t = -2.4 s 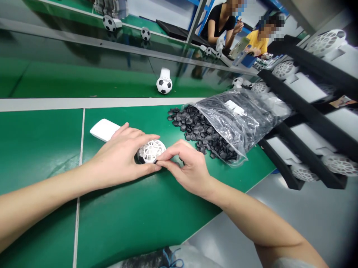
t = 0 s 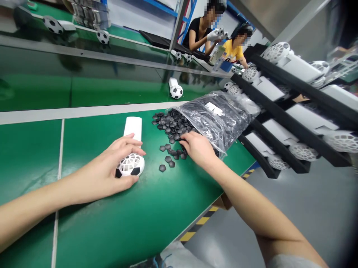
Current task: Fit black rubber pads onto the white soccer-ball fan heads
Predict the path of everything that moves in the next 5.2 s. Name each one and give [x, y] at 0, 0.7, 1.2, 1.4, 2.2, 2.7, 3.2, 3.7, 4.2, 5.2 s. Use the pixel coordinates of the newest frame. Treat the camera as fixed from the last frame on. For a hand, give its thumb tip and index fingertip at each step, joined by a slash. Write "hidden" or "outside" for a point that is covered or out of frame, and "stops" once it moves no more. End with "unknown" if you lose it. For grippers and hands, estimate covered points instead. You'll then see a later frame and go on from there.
white soccer-ball handheld fan: [131, 158] [112, 157] [111, 148] [120, 92] [120, 88] stops
white soccer-ball handheld fan: hidden hidden hidden hidden outside [117, 155] [116, 153] [119, 153] [122, 157] [123, 159]
black pentagon rubber pad: [135, 171] [97, 172] hidden hidden hidden hidden hidden hidden hidden hidden
black pentagon rubber pad: hidden hidden hidden hidden [161, 153] [130, 162] [127, 160] [130, 160] [132, 165] [121, 166]
left hand: [137, 176]/[144, 158] [113, 178]/[126, 153] [114, 157]/[120, 143] [116, 110]/[116, 96] outside [132, 164]/[133, 135] [132, 164]/[134, 139] [132, 163]/[134, 139] [131, 167]/[133, 142] [114, 157]/[140, 145]
right hand: [182, 141]/[181, 141] [123, 166]/[120, 172] [118, 157]/[124, 148] [149, 147]/[149, 144] [161, 156]/[159, 155] [134, 163]/[132, 163] [128, 163]/[138, 150] [132, 161]/[134, 141] [158, 150]/[158, 148] [154, 163]/[145, 162]

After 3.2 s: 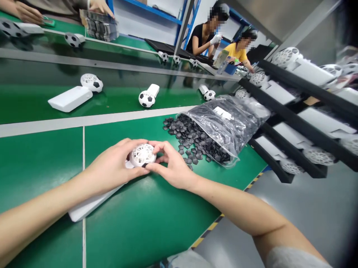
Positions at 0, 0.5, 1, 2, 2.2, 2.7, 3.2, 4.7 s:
white soccer-ball handheld fan: [137, 159] [139, 158] [141, 162] [143, 164] stops
black pentagon rubber pad: [145, 165] [148, 165] [149, 170] [139, 170] [138, 171] [137, 170] [137, 170] hidden
black pentagon rubber pad: hidden hidden hidden [163, 163] [166, 166] [162, 173] [153, 172] [139, 179]
left hand: [149, 168]/[149, 144] [150, 168]/[149, 144] [149, 172]/[148, 147] [133, 162]/[155, 150] [137, 171]/[155, 150] [153, 183]/[154, 150] [156, 176]/[154, 153] [153, 182]/[157, 166]
right hand: [147, 168]/[155, 155] [150, 166]/[151, 147] [172, 155]/[172, 153] [171, 167]/[162, 167] [173, 165]/[168, 165] [165, 172]/[163, 174] [153, 175]/[161, 166] [158, 173]/[157, 173]

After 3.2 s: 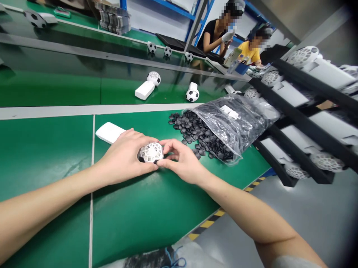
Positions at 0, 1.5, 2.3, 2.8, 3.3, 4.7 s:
white soccer-ball handheld fan: [147, 152] [147, 155] [151, 157] [136, 158] [127, 162] [184, 93]
white soccer-ball handheld fan: hidden [38, 75] [38, 75] [38, 75] [38, 75] [88, 70]
black pentagon rubber pad: [157, 162] [143, 167] hidden hidden hidden hidden
black pentagon rubber pad: hidden [158, 163] [153, 167] [128, 172] [115, 171] hidden
left hand: [159, 166]/[158, 145] [156, 170]/[160, 156] [155, 172]/[160, 158] [136, 175]/[144, 154] [125, 175]/[140, 156] [109, 92]/[109, 80]
right hand: [157, 164]/[164, 156] [161, 163]/[160, 163] [185, 157]/[179, 156] [184, 152]/[176, 148] [143, 165]/[142, 170] [181, 157]/[171, 155]

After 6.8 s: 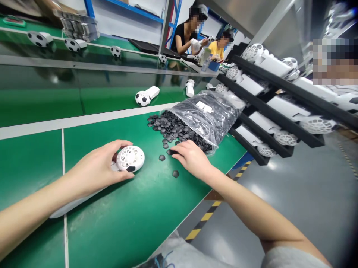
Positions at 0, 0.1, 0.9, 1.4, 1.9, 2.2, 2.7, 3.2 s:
white soccer-ball handheld fan: [124, 162] [124, 162] [130, 162] [131, 163] [128, 166] [130, 162] [135, 160] [137, 157]
black pentagon rubber pad: [130, 169] [131, 169] [119, 171] [118, 171] hidden hidden hidden hidden
black pentagon rubber pad: [170, 152] [169, 152] [135, 173] [137, 172] [129, 180] [121, 179] [115, 174] hidden
black pentagon rubber pad: hidden hidden hidden hidden hidden [165, 155] [133, 178] [132, 171]
left hand: [134, 172]/[132, 147] [130, 171]/[133, 148] [140, 179]/[138, 151] [138, 177]/[139, 153] [139, 185]/[139, 156] [129, 182]/[140, 156] [130, 184]/[140, 158] [133, 177]/[138, 158]
right hand: [171, 154]/[169, 152] [174, 153]/[171, 152] [139, 171]/[140, 172] [144, 164]/[148, 158] [166, 154]/[165, 150] [164, 157]/[164, 155] [139, 176]/[134, 180] [134, 170]/[134, 170]

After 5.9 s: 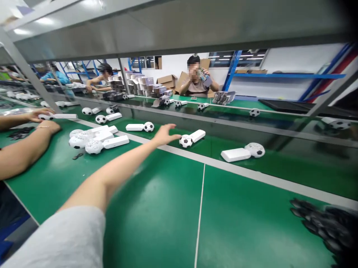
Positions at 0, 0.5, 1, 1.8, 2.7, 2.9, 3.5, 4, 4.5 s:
white soccer-ball handheld fan: [103, 144] [119, 151] [156, 172] [266, 235] [267, 236] [268, 237] [271, 236] [270, 236] [274, 238]
black pentagon rubber pad: hidden hidden hidden [289, 267] [269, 253] [265, 250] [265, 246] stops
left hand: [175, 133]/[172, 130] [124, 153]/[120, 149] unknown

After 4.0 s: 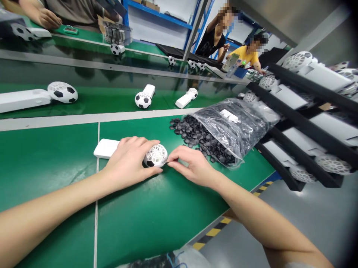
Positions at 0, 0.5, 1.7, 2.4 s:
black pentagon rubber pad: [167, 162] [171, 161] [156, 170] [146, 167]
left hand: [163, 169]/[160, 145] [161, 170]/[161, 146] [158, 176]/[166, 151] [146, 170]/[164, 152]
right hand: [170, 163]/[168, 164] [175, 162]/[171, 163] [199, 148]/[197, 148] [172, 166]/[168, 170]

